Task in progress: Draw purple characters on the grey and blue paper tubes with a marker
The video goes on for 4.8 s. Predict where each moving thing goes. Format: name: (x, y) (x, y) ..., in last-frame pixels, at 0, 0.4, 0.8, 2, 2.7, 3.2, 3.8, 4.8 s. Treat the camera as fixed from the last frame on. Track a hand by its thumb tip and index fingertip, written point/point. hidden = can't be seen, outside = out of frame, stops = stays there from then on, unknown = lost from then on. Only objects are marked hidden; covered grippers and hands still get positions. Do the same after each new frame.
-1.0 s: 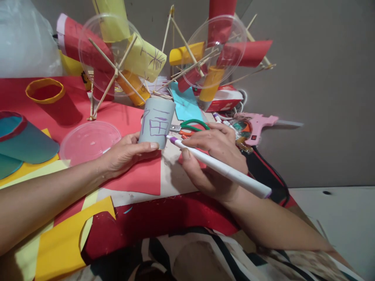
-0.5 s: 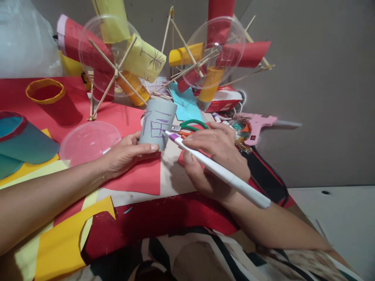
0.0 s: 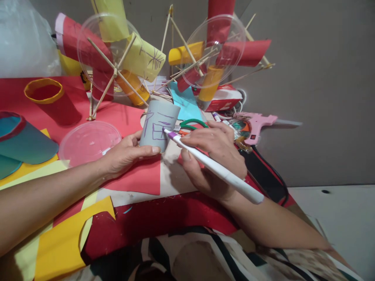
grey paper tube: (159, 126) (159, 125) (156, 122) (159, 133) (156, 142) (157, 143) (157, 142) (154, 141)
white marker with purple tip: (213, 166) (214, 172) (250, 159) (293, 149) (232, 180) (218, 178) (223, 176) (227, 162)
left hand: (164, 150)/(163, 138) (165, 149)/(162, 139) (160, 143)/(159, 133) (174, 164)/(158, 137) (173, 170)/(161, 149) (172, 171)/(161, 146) (173, 170)/(161, 150) (173, 168)/(160, 151)
right hand: (183, 149)/(177, 148) (181, 155)/(174, 153) (215, 145)/(211, 126) (265, 141)/(255, 109) (201, 169)/(200, 170) (189, 167)/(189, 173) (196, 165)/(194, 170) (203, 154)/(199, 159)

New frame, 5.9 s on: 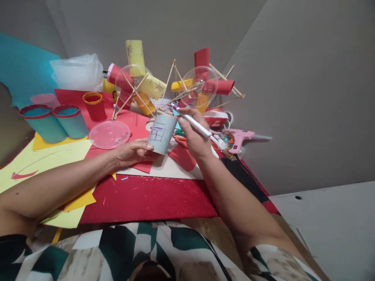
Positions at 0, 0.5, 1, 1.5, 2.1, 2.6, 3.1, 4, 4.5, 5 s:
grey paper tube: (162, 133) (164, 136) (164, 130) (161, 125) (168, 126) (161, 137) (156, 131) (152, 132) (158, 137) (166, 133)
white marker with purple tip: (193, 123) (195, 126) (205, 120) (196, 120) (199, 118) (190, 128) (199, 122) (193, 128) (177, 142) (201, 124)
left hand: (155, 148)/(162, 143) (163, 153)/(158, 140) unknown
right hand: (178, 120)/(176, 112) (177, 123)/(179, 116) (192, 116)/(195, 107) (183, 115)/(184, 110) (182, 115)/(185, 109) (173, 126)/(174, 119) (185, 119)/(191, 111) (180, 126)/(184, 117) (158, 142)/(166, 129) (178, 129)/(187, 117)

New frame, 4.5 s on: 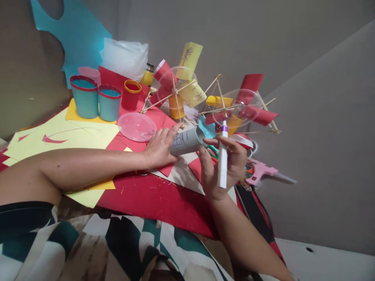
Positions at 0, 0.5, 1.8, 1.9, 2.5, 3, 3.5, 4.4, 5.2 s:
grey paper tube: (187, 141) (204, 141) (201, 142) (201, 142) (194, 139) (209, 143) (194, 126) (157, 101) (177, 112)
white marker with purple tip: (223, 155) (250, 144) (246, 147) (245, 147) (236, 147) (267, 149) (253, 147) (235, 145) (242, 147)
left hand: (178, 159)/(182, 125) (196, 156)/(191, 136) (193, 158)/(191, 136) (192, 158)/(191, 134) (181, 154)/(186, 127) (179, 151)/(191, 126) (184, 146)/(179, 126) (146, 123)/(133, 99) (157, 128)/(147, 107)
right hand: (199, 149)/(215, 139) (222, 141)/(233, 132) (219, 144)/(228, 135) (218, 144)/(228, 134) (214, 143)/(224, 134) (251, 138)/(260, 133) (236, 137)/(243, 130) (223, 133)/(228, 128) (233, 135)/(224, 127)

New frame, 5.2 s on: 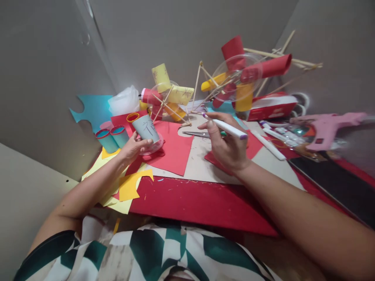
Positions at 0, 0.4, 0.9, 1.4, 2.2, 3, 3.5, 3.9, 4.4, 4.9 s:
grey paper tube: (146, 130) (162, 127) (173, 125) (199, 110) (199, 117) stops
white marker with purple tip: (225, 126) (229, 124) (236, 122) (249, 113) (256, 112) (226, 129) (224, 131) (226, 135) stops
blue paper tube with red rim: (121, 137) (121, 137) (121, 137) (121, 137) (121, 137) (120, 139) (122, 132) (153, 152) (184, 158) (193, 148)
left hand: (153, 141)/(146, 129) (165, 141)/(158, 124) (178, 140)/(169, 118) (206, 128)/(192, 105) (195, 131)/(185, 113) (121, 136)/(117, 136) (119, 127)/(117, 128) (148, 138)/(147, 139) (190, 142)/(187, 141) (192, 143)/(198, 141)
right hand: (207, 121)/(201, 117) (213, 118)/(206, 113) (218, 115)/(213, 108) (232, 106)/(228, 100) (236, 105)/(230, 102) (208, 124)/(204, 119) (206, 126)/(201, 122) (202, 130)/(203, 119) (192, 139)/(196, 128) (196, 137)/(203, 127)

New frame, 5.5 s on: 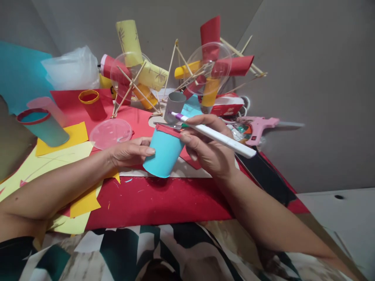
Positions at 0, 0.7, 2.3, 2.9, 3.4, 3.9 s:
white marker with purple tip: (214, 135) (195, 143) (214, 130) (195, 134) (186, 129) (170, 142)
blue paper tube with red rim: (163, 151) (161, 146) (180, 127) (166, 142) (156, 132) (155, 126)
left hand: (157, 155)/(171, 151) (174, 161)/(167, 138) (166, 154)/(161, 129) (169, 156)/(168, 136) (162, 137)/(162, 133) (162, 131)/(156, 128)
right hand: (179, 135)/(184, 125) (168, 141)/(174, 132) (188, 125)/(194, 114) (178, 131)/(178, 120) (184, 132)/(174, 117) (172, 143)/(165, 143)

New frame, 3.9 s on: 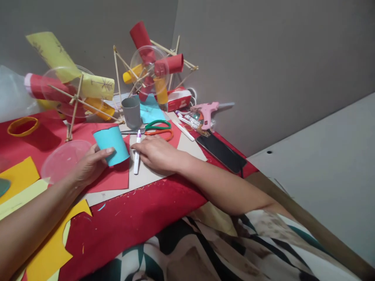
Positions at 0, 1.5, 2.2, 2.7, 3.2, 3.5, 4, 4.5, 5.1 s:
pink hot glue gun: (207, 112) (211, 105) (181, 147) (181, 147) (181, 147) (181, 147) (181, 147) (180, 147) (198, 128)
white marker: hidden hidden (196, 120) (196, 120) (188, 116) (200, 94) (194, 104) (179, 147) (198, 125)
left hand: (119, 148)/(117, 144) (119, 147)/(118, 144) (119, 147)/(117, 147) (121, 148)/(111, 151) unknown
right hand: (138, 154)/(133, 154) (205, 116)/(214, 118) (184, 150)/(194, 156) (201, 121)/(198, 122) (193, 126)/(193, 125) (195, 109)/(201, 108) (196, 125)/(197, 121) (179, 158)/(185, 161) (200, 133)/(201, 135)

